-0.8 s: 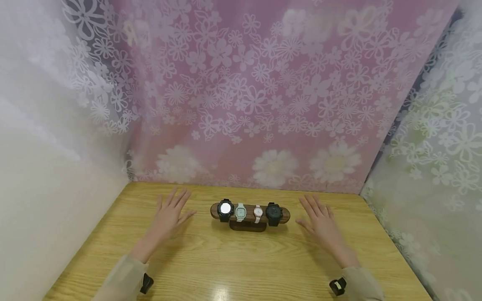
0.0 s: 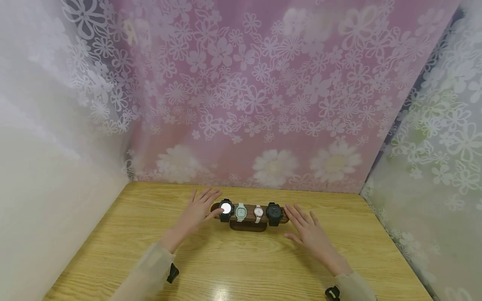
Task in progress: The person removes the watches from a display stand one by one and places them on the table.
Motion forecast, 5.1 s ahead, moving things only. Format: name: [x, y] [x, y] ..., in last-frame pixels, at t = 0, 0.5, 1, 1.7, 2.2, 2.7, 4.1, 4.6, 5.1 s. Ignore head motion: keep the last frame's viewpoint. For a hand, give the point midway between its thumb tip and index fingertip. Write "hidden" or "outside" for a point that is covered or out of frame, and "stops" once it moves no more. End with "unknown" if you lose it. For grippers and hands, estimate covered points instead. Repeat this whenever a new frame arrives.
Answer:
black round-faced watch: [226, 209] [226, 208] [226, 209] [224, 209] [220, 209] [203, 207] [172, 215] stops
left hand: [228, 201] [236, 206] [236, 209] [234, 209] [230, 209] [213, 207] [182, 214] stops

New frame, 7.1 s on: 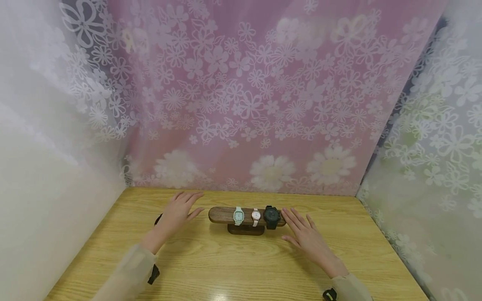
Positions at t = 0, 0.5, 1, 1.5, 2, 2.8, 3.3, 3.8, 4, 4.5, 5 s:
mint green watch: [239, 216] [239, 216] [239, 216] [238, 215] [233, 216] [225, 216] [219, 216] [216, 215] [213, 214] [204, 208] [192, 206]
left hand: [209, 201] [239, 208] [247, 216] [246, 215] [242, 216] [234, 215] [228, 215] [224, 214] [222, 214] [213, 208] [201, 206]

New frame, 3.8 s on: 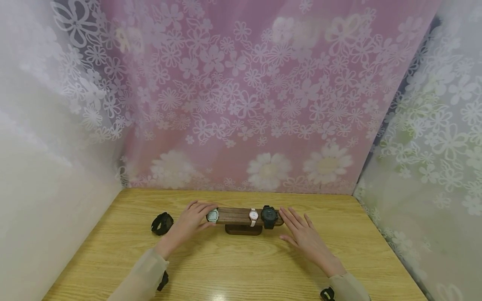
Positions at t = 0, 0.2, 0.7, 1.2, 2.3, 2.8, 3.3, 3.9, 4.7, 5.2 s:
mint green watch: [213, 216] [211, 215] [201, 209] [189, 207] [137, 207] [127, 213] [134, 223] [140, 225] [139, 227] [134, 228]
left hand: [222, 215] [219, 214] [210, 209] [198, 207] [149, 205] [138, 211] [143, 223] [148, 224] [149, 225] [152, 215]

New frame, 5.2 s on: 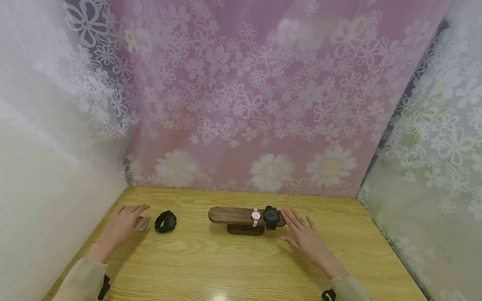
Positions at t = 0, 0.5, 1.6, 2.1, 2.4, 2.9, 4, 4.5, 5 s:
chunky black sports watch: [271, 217] [271, 217] [271, 217] [271, 217] [271, 217] [271, 216] [279, 216] [288, 217] [300, 218]
left hand: [155, 213] [174, 205] [230, 218] [234, 221] stops
right hand: [287, 225] [287, 225] [287, 224] [287, 223] [286, 216] [274, 214] [280, 217] [289, 216] [302, 218]

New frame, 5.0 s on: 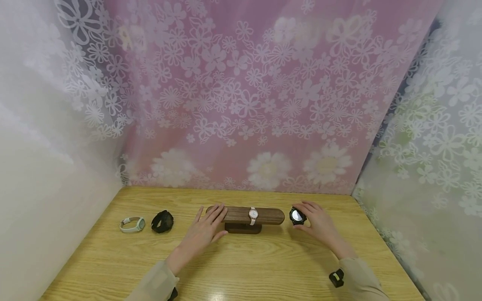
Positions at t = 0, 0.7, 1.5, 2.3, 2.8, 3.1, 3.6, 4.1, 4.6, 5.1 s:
chunky black sports watch: [297, 216] [307, 217] [313, 222] [308, 225] [308, 224] [309, 223] [313, 224] stops
right hand: [299, 216] [308, 217] [315, 222] [309, 226] [309, 223] [308, 220] [297, 211] [279, 209] [260, 210] [254, 214]

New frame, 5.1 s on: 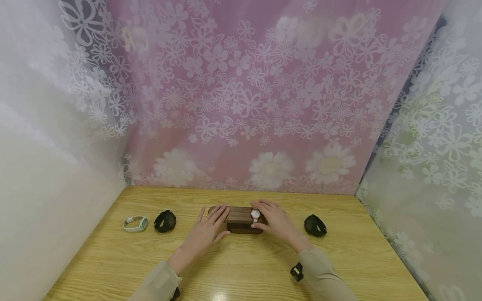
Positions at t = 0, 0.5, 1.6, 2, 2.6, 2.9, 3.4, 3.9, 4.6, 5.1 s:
small white and pink watch: [255, 214] [257, 214] [271, 215] [277, 215] [290, 216] [299, 216] [315, 215] [334, 216] [343, 221] [340, 226]
right hand: [256, 214] [257, 215] [273, 215] [278, 216] [291, 215] [299, 215] [315, 214] [334, 215] [343, 219] [341, 225]

